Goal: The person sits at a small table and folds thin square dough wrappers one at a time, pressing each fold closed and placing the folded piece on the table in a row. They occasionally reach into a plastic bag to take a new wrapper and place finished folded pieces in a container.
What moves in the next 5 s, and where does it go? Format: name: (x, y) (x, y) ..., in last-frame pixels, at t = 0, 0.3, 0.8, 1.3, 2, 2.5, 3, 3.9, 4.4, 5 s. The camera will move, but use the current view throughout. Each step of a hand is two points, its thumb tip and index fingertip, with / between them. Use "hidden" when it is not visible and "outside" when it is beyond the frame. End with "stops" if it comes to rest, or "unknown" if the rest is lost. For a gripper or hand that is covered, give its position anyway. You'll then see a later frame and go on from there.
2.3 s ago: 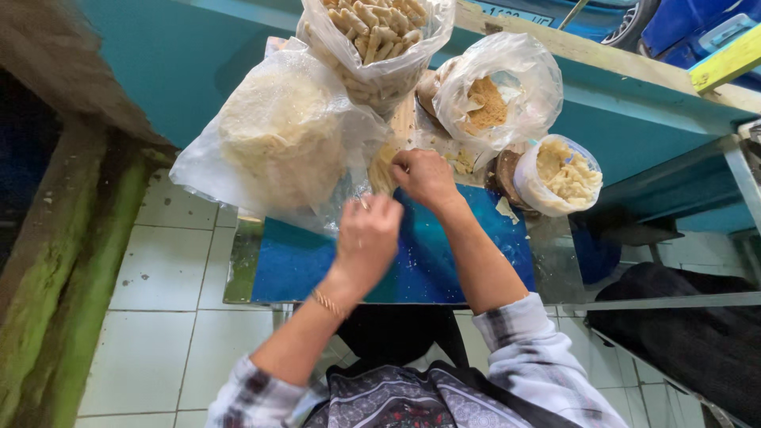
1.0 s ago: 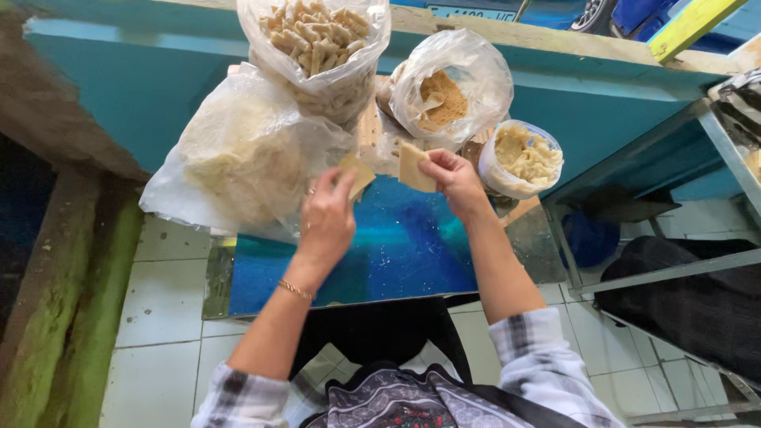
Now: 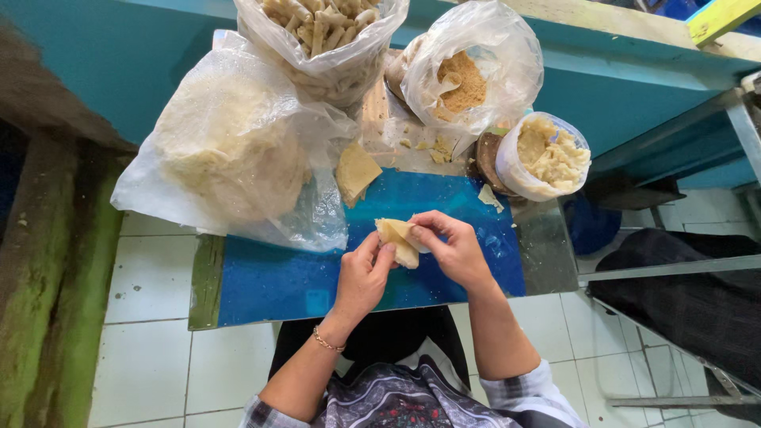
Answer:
small stack of dough wrappers: (397, 241) (400, 251) (396, 253) (391, 247) (385, 244) (377, 246) stops
thin dough wrapper: hidden (415, 238) (410, 252) (427, 233) (433, 241) (408, 263) (411, 304) (402, 300) (411, 302) (420, 177)
left hand: (392, 243)/(397, 236) (391, 250)/(398, 246) (393, 249)/(397, 246) (381, 243)/(386, 245) (378, 241)/(380, 235) (394, 269)/(410, 255) (395, 292)/(424, 287) (392, 309)/(390, 264) (396, 307)/(392, 302) (373, 277)/(373, 270)
right hand: (414, 231)/(410, 224) (423, 229)/(416, 225) (420, 240)/(413, 236) (449, 221)/(441, 220) (448, 234)/(443, 220) (417, 278)/(417, 269) (435, 283)/(431, 275) (413, 315)/(418, 301) (425, 298)/(421, 297) (429, 195)/(423, 184)

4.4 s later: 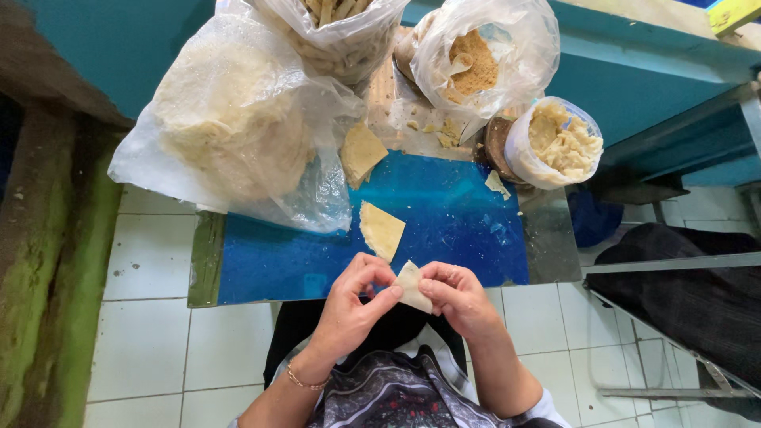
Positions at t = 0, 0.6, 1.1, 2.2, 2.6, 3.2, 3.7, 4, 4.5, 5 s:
small stack of dough wrappers: (380, 229) (380, 229) (380, 229) (376, 227) (381, 242) (400, 263) (401, 272) (398, 271) (392, 278) (372, 259)
thin dough wrapper: (413, 287) (426, 160) (418, 173) stops
thin dough wrapper: hidden hidden hidden hidden hidden hidden hidden (410, 276) (409, 270) (437, 168)
left hand: (397, 291)/(393, 286) (375, 261)/(375, 254) (373, 263)/(374, 257) (356, 259)/(358, 255) (380, 249)/(383, 233) (396, 273)/(393, 260) (395, 272)/(391, 269) (396, 273)/(390, 271) (396, 276)/(388, 270) (372, 261)/(364, 255)
right hand: (426, 284)/(422, 283) (434, 180)/(429, 169) (416, 192)/(421, 190) (376, 244)/(384, 223) (401, 250)/(399, 232) (416, 270)/(410, 261) (416, 273)/(411, 270) (417, 268)/(410, 266) (421, 263)/(415, 261) (456, 182)/(454, 175)

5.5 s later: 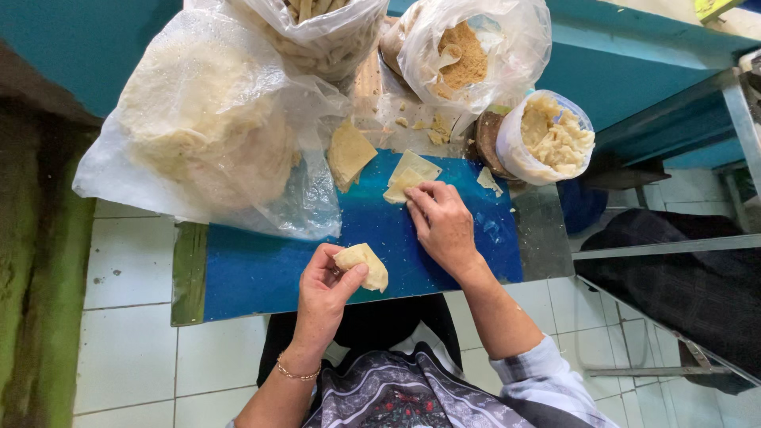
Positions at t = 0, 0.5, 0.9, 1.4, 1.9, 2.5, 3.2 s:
small stack of dough wrappers: (363, 265) (372, 266) (381, 269) (373, 283) (355, 288) (365, 279) (387, 273)
thin dough wrapper: hidden hidden hidden (396, 268) (442, 211) (405, 206) (411, 207)
left hand: (364, 267)/(356, 260) (371, 263)/(363, 258) (383, 275)/(374, 263) (374, 286)/(370, 276) (356, 290)/(351, 279) (367, 280)/(361, 272) (385, 277)/(381, 269)
right hand: (411, 206)/(409, 193) (402, 221)/(404, 214) (397, 266)/(393, 262) (415, 253)/(402, 255) (441, 206)/(441, 205) (411, 218)/(413, 208) (408, 270)/(403, 265)

